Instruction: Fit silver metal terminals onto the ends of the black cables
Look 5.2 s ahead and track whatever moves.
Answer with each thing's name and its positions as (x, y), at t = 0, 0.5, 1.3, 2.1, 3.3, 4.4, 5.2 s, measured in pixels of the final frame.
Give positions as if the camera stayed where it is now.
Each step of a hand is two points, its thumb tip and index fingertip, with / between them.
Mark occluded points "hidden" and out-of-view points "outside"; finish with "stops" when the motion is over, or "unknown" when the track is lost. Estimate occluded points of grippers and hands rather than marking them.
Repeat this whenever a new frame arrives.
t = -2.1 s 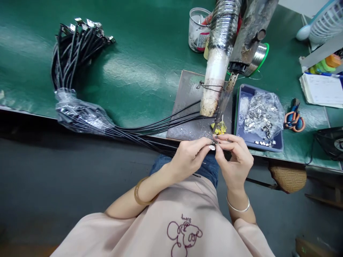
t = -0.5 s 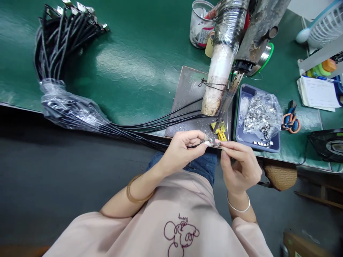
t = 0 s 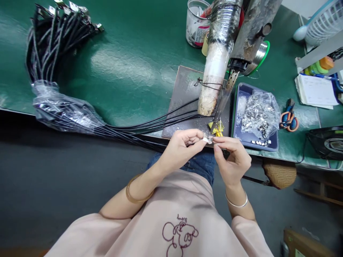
left hand: (208, 141)/(201, 147) (206, 140)/(204, 143) (206, 139)/(205, 142) (206, 138)/(203, 143) (208, 136)/(206, 141) (207, 138)/(207, 142) (208, 138)/(204, 142)
right hand: (216, 146)/(216, 147) (214, 143)/(213, 143) (213, 142)/(212, 142) (214, 141)/(214, 142) (214, 139)/(213, 140) (216, 143)/(215, 146) (216, 142)/(217, 146)

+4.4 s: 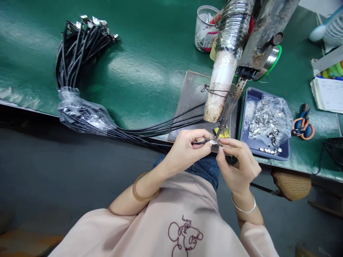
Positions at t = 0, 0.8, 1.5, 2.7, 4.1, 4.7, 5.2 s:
silver metal terminal: (215, 141) (215, 142) (218, 147) (216, 145) (215, 152) (215, 147) (214, 143)
left hand: (212, 144)/(211, 148) (213, 144)/(208, 148) (212, 150)/(208, 156) (209, 151)/(203, 156) (209, 153)/(207, 160) (212, 150)/(212, 154) (212, 144)/(211, 147)
right hand: (221, 149)/(220, 153) (221, 149)/(221, 153) (223, 154)/(225, 150) (231, 153)/(231, 152) (217, 152)/(216, 160) (235, 153)/(240, 150) (219, 148)/(219, 150)

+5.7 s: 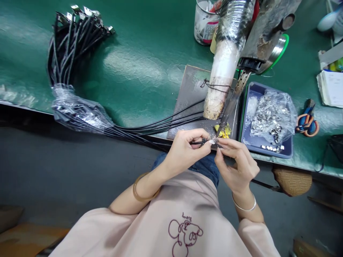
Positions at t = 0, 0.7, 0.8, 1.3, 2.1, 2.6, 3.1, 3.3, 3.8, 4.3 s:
black cable: (161, 144) (160, 146) (160, 146) (151, 143) hidden hidden hidden hidden hidden hidden
black cable: hidden hidden hidden hidden (153, 152) (158, 150) (161, 147) (161, 147) (159, 149) (157, 149)
silver metal terminal: (215, 141) (215, 143) (216, 146) (200, 141) hidden hidden hidden hidden hidden hidden
silver metal terminal: hidden hidden hidden hidden (282, 138) (221, 144) (218, 146) (217, 146) (218, 151) (213, 146)
left hand: (210, 143)/(209, 147) (208, 145)/(211, 148) (209, 149)/(208, 153) (198, 144)/(198, 145) (206, 200)/(205, 208) (216, 148)/(211, 149) (214, 148)/(213, 153) (212, 147)/(212, 154) (214, 154)/(219, 156) (212, 149)/(210, 151)
right hand: (218, 149)/(219, 154) (218, 152)/(218, 155) (224, 154)/(224, 157) (273, 136)/(281, 139) (278, 140)/(285, 143) (223, 149)/(223, 149) (223, 149)/(219, 148) (223, 153)/(216, 148) (221, 152)/(221, 153) (233, 151)/(231, 149)

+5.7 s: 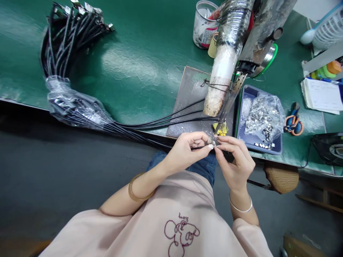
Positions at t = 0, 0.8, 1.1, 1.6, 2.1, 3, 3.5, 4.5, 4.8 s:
left hand: (212, 147)/(208, 150) (212, 142)/(208, 146) (212, 142)/(206, 146) (212, 138)/(210, 141) (212, 137)/(208, 141) (210, 138)/(209, 143) (210, 144)/(211, 145) (212, 139)/(212, 142) (212, 138)/(212, 141)
right hand: (219, 149)/(218, 147) (219, 148)/(221, 148) (217, 147)/(217, 147) (218, 142)/(217, 142) (217, 144)/(218, 146) (216, 144)/(217, 147) (221, 141)/(223, 143) (218, 142)/(218, 141) (218, 140)/(218, 140)

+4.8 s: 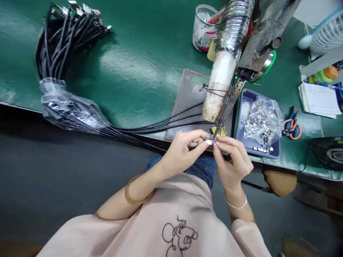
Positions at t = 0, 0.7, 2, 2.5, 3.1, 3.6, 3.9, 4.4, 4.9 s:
silver metal terminal: hidden hidden hidden hidden hidden hidden (241, 131) (261, 138) (218, 146)
left hand: (210, 143)/(210, 145) (210, 143)/(210, 145) (208, 143)/(207, 144) (207, 147)/(204, 158) (204, 154)/(207, 150) (202, 153)/(207, 152) (218, 168)/(217, 172) (212, 153)/(207, 154) (206, 154)/(205, 157)
right hand: (216, 144)/(216, 145) (215, 146)/(215, 148) (214, 148)/(214, 151) (219, 148)/(221, 150) (218, 150)/(217, 151) (233, 151)/(228, 155) (241, 133)/(242, 133) (262, 140)/(263, 141) (221, 146)/(217, 153)

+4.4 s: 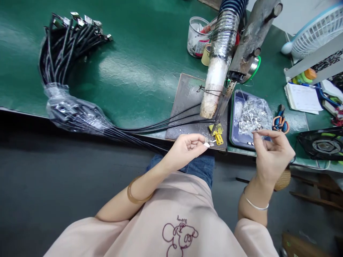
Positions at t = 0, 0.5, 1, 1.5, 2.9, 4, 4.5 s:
black cable: (156, 146) (161, 146) (161, 146) (159, 145) (145, 133) hidden hidden
silver metal terminal: (254, 133) (216, 142) (213, 144) (212, 139) (192, 129) hidden hidden
silver metal terminal: hidden hidden hidden hidden hidden (251, 136) (240, 146)
left hand: (211, 147)/(206, 149) (206, 149)/(205, 152) (210, 147)/(206, 153) (209, 142)/(207, 145) (190, 134)/(192, 134) (217, 165)/(215, 167) (207, 142)/(204, 142)
right hand: (254, 135)/(256, 135) (219, 141)/(215, 148) (216, 146)/(214, 153) (215, 145)/(215, 147) (276, 147)/(284, 142) (254, 139)/(254, 139) (244, 148)/(247, 150)

